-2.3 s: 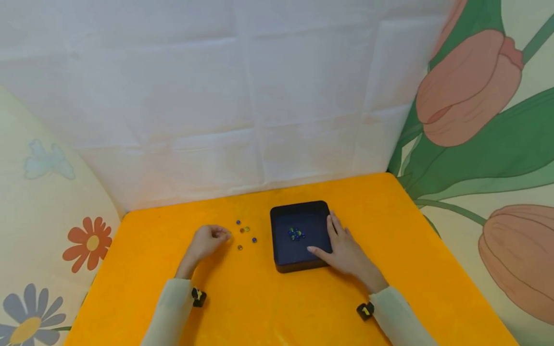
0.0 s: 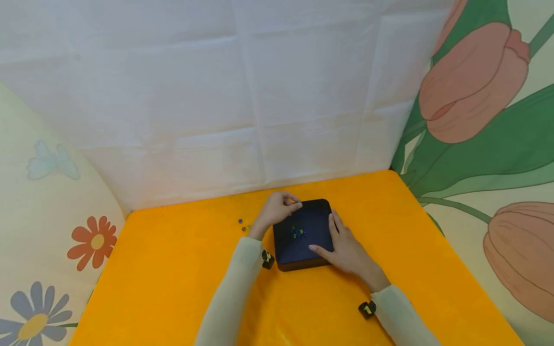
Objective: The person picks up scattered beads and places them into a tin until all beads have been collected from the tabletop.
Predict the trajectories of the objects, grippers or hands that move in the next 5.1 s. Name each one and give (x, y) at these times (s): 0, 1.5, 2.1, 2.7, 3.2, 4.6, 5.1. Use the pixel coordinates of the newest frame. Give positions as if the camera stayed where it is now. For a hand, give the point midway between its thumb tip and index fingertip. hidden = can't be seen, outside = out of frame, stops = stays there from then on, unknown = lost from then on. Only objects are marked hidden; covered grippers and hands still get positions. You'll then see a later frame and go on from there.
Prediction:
clear glass bead: (299, 203) (310, 205) (314, 240) (314, 240) (314, 240) hidden hidden
left hand: (291, 204) (304, 206) (303, 206) (287, 211) (253, 222) (231, 246) (232, 247)

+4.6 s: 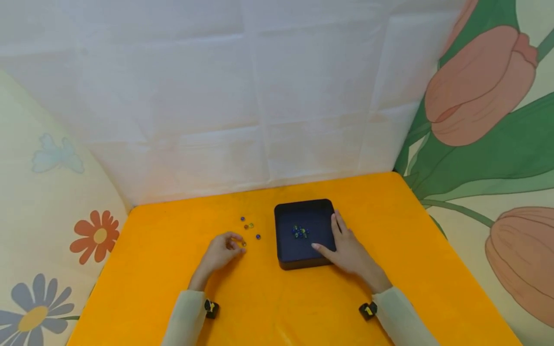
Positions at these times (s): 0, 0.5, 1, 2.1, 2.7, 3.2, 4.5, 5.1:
amber glass bead: (244, 244) (244, 244) (244, 245) (249, 239) (264, 224) (278, 213) (305, 199) (311, 199)
left hand: (234, 245) (234, 246) (235, 246) (238, 241) (255, 226) (268, 215) (294, 202) (301, 201)

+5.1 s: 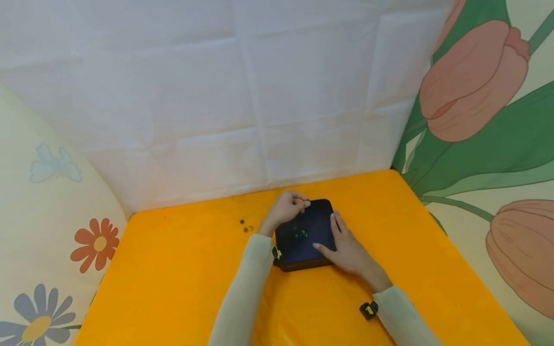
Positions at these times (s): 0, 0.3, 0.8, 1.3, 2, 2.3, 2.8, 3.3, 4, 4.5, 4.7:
amber glass bead: (308, 201) (310, 200) (310, 202) (313, 204) (310, 238) stops
left hand: (300, 202) (300, 204) (303, 207) (306, 207) (297, 203) (281, 203) (251, 213) (247, 234) (249, 240) stops

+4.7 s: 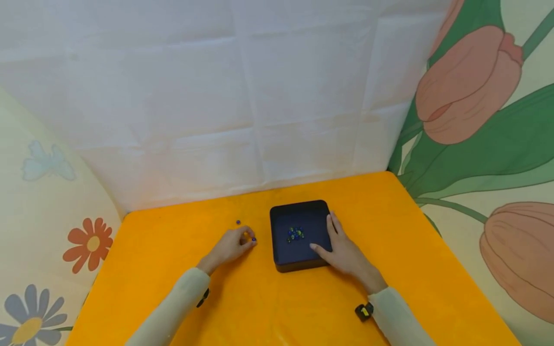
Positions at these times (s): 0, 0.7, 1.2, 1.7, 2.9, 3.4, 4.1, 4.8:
blue glass bead: (254, 239) (256, 235) (253, 225) (264, 218) (303, 207) (311, 205) (319, 205) (321, 208)
left hand: (247, 242) (249, 238) (245, 227) (257, 220) (296, 211) (304, 208) (313, 208) (314, 211)

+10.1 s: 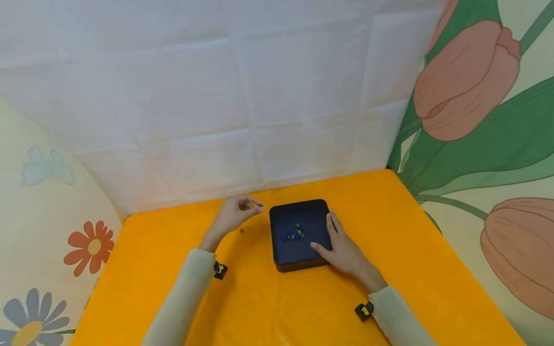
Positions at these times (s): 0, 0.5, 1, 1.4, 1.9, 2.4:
blue glass bead: (261, 206) (278, 206) (295, 206) (303, 205) (312, 205) (317, 207)
left hand: (253, 208) (271, 209) (288, 209) (296, 209) (305, 208) (309, 210)

